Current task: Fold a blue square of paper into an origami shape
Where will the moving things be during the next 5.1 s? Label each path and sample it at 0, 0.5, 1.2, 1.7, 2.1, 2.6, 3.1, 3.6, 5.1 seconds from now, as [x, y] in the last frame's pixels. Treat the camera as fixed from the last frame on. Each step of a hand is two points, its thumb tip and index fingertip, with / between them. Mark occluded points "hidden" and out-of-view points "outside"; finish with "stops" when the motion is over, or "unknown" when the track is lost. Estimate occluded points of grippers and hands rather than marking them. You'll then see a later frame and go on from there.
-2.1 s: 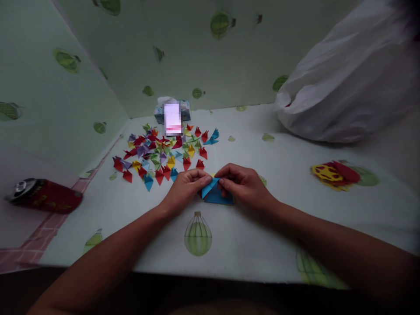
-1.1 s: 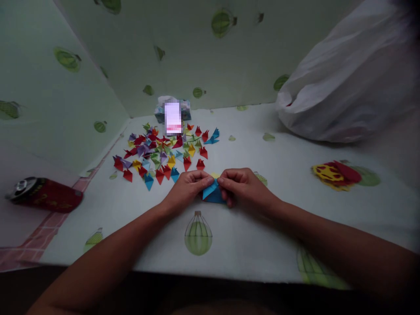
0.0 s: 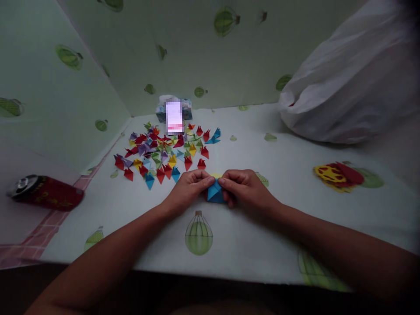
left hand: [218, 178]/[211, 186] [217, 177]/[210, 184] [216, 177]/[211, 186] [216, 179]/[211, 176] [215, 179]/[213, 182] [217, 182]/[216, 186] [215, 180]/[213, 183] [214, 179]/[214, 183] [216, 183]/[216, 185]
right hand: [216, 180]/[227, 195] [217, 178]/[225, 195] [215, 181]/[220, 193] [218, 180]/[221, 184] [221, 177]/[219, 186] [219, 182]/[223, 192] stops

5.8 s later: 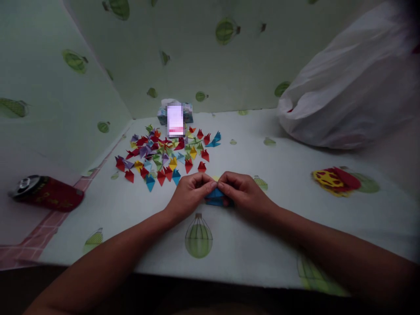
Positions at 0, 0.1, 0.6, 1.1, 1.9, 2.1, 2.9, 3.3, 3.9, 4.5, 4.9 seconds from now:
blue folded origami paper: [216, 192] [213, 187] [212, 184] [214, 185] stops
left hand: [219, 182]/[214, 188] [215, 177]/[210, 185] [213, 173]/[209, 182] [216, 177]/[211, 189] [216, 179]/[215, 188] [216, 179]/[215, 188] [217, 180]/[214, 189] [218, 180]/[216, 189] [218, 180]/[215, 189] [216, 177]/[211, 185] [218, 182]/[215, 184]
right hand: [216, 184]/[223, 193] [219, 178]/[223, 190] [212, 190]/[215, 192] [214, 188]/[218, 194] [213, 191]/[219, 194] [213, 191]/[218, 193] [213, 192]/[218, 194] [212, 191]/[219, 194] [213, 191]/[219, 195] [216, 188]/[219, 192] [216, 188]/[220, 192]

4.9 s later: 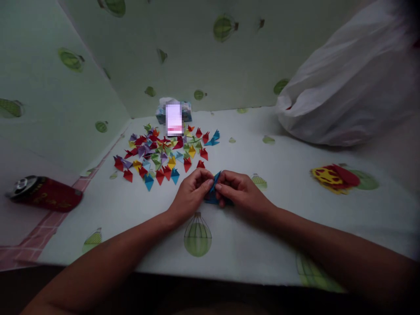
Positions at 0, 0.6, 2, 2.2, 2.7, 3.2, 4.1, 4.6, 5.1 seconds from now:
blue folded origami paper: [214, 185] [216, 182] [218, 186] [219, 186] [222, 191] [221, 190] [222, 193] [223, 195] [218, 190]
left hand: [217, 181]/[214, 183] [217, 182]/[216, 188] [213, 187]/[212, 194] [212, 186]/[212, 193] [216, 190]/[212, 201] [213, 184]/[216, 179] [217, 184]/[216, 193] [220, 191]/[219, 192] [217, 183]/[211, 190]
right hand: [214, 186]/[218, 191] [217, 183]/[222, 190] [228, 189]/[223, 187] [227, 188]/[220, 187] [231, 192]/[221, 185] [233, 187]/[223, 187] [226, 187]/[218, 187] [225, 189]/[220, 189] [225, 186]/[219, 180]

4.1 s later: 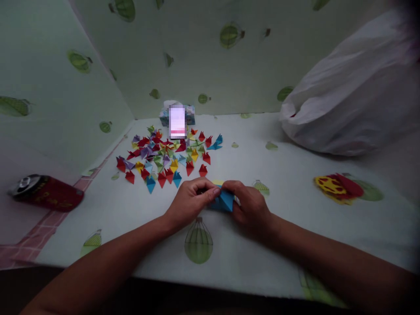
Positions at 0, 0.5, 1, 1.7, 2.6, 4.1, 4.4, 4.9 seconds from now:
blue folded origami paper: [225, 199] [227, 201] [221, 196] [218, 179] [215, 185] [213, 191] stops
left hand: [221, 190]/[219, 198] [223, 197]/[222, 199] [220, 189]/[214, 196] [216, 183]/[208, 184] [213, 177]/[216, 183] [217, 183]/[213, 190] [216, 185]/[212, 191] [213, 183]/[210, 191]
right hand: [229, 193]/[221, 193] [228, 196]/[223, 196] [228, 192]/[222, 186] [223, 184]/[227, 182] [222, 186]/[217, 191] [219, 191]/[218, 197] [218, 187]/[221, 197] [216, 194]/[217, 195]

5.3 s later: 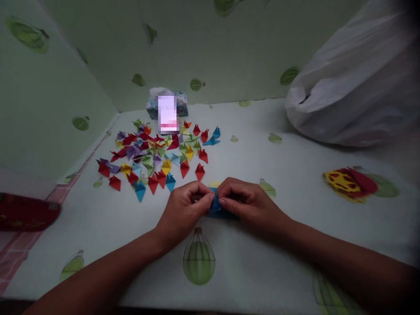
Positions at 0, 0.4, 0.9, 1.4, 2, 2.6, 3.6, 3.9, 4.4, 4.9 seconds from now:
left hand: [216, 195]/[213, 200] [219, 197]/[215, 201] [217, 200]/[215, 202] [214, 194]/[211, 195] [220, 199]/[215, 201] [221, 198]/[217, 202] [222, 201]/[218, 200] [221, 199]/[215, 201] [216, 194]/[212, 193] [215, 194]/[209, 190]
right hand: [219, 201]/[222, 206] [219, 201]/[223, 205] [216, 204]/[223, 206] [218, 203]/[221, 208] [220, 201]/[224, 208] [220, 201]/[225, 210] [221, 197]/[227, 205] [222, 195]/[230, 203] [221, 193]/[225, 199] [222, 192]/[225, 196]

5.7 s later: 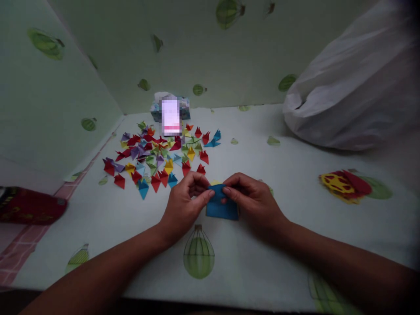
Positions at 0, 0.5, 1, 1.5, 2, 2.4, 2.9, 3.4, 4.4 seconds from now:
blue folded origami paper: [217, 192] [217, 190] [217, 190] [217, 190] [218, 194] [218, 196] [219, 197] [216, 193] [218, 201]
left hand: [214, 191]/[208, 187] [214, 191]/[208, 188] [214, 190]/[207, 186] [215, 191]/[209, 188] [216, 192]/[217, 194] [216, 194]/[216, 196] [216, 196]/[215, 195] [215, 188]/[212, 191] [224, 199]/[215, 203]
right hand: [221, 189]/[224, 193] [223, 188]/[225, 191] [222, 188]/[225, 191] [222, 189]/[224, 192] [220, 193]/[221, 197] [220, 194]/[220, 198] [219, 194]/[220, 200] [220, 187]/[220, 201] [216, 196]/[226, 204]

